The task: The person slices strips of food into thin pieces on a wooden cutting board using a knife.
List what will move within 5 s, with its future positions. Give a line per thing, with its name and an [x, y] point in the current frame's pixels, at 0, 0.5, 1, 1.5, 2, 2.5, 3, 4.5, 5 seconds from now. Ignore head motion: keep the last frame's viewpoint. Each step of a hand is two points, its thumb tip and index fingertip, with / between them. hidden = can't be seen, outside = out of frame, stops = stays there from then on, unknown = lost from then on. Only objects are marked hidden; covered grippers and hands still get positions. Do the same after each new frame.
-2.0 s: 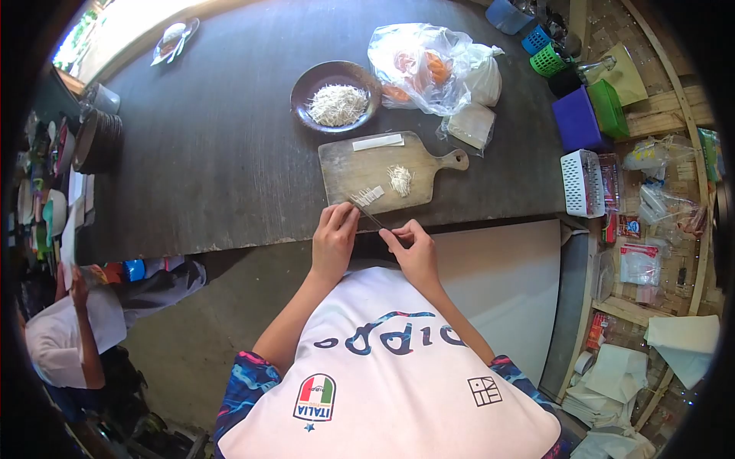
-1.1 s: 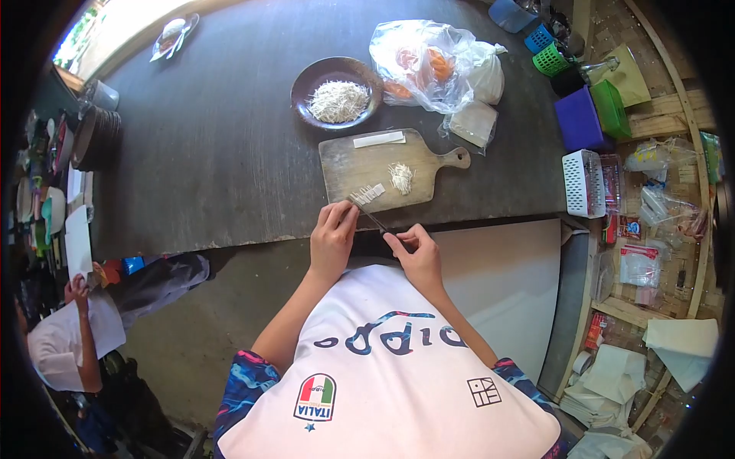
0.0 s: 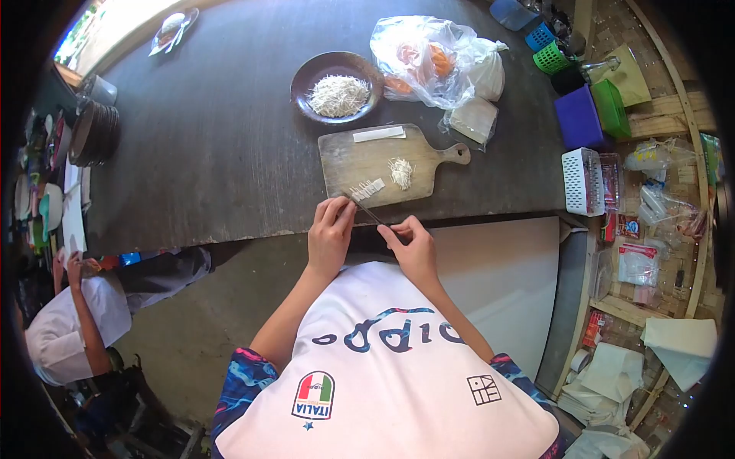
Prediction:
small knife with black handle: [373, 217] [376, 222] [374, 219] [375, 222] [373, 221] [374, 223] [372, 220] [396, 208] [389, 212]
white food strip: [366, 190] [366, 191] [365, 191] [365, 191] [365, 191] [364, 191] [363, 191] [358, 203] [368, 191]
left hand: [351, 215]/[352, 204] [350, 215]/[351, 204] [350, 215]/[350, 204] [349, 214]/[348, 203] [349, 214]/[348, 204] [347, 214]/[347, 204] [347, 216]/[346, 205] [350, 211]/[349, 200] [366, 202]/[370, 191]
right hand: [380, 230]/[395, 235] [385, 235]/[400, 239] [381, 233]/[397, 237] [381, 236]/[397, 239] [380, 232]/[395, 235] [382, 236]/[397, 241] [380, 234]/[396, 237] [402, 219]/[406, 225] [399, 226]/[405, 232]

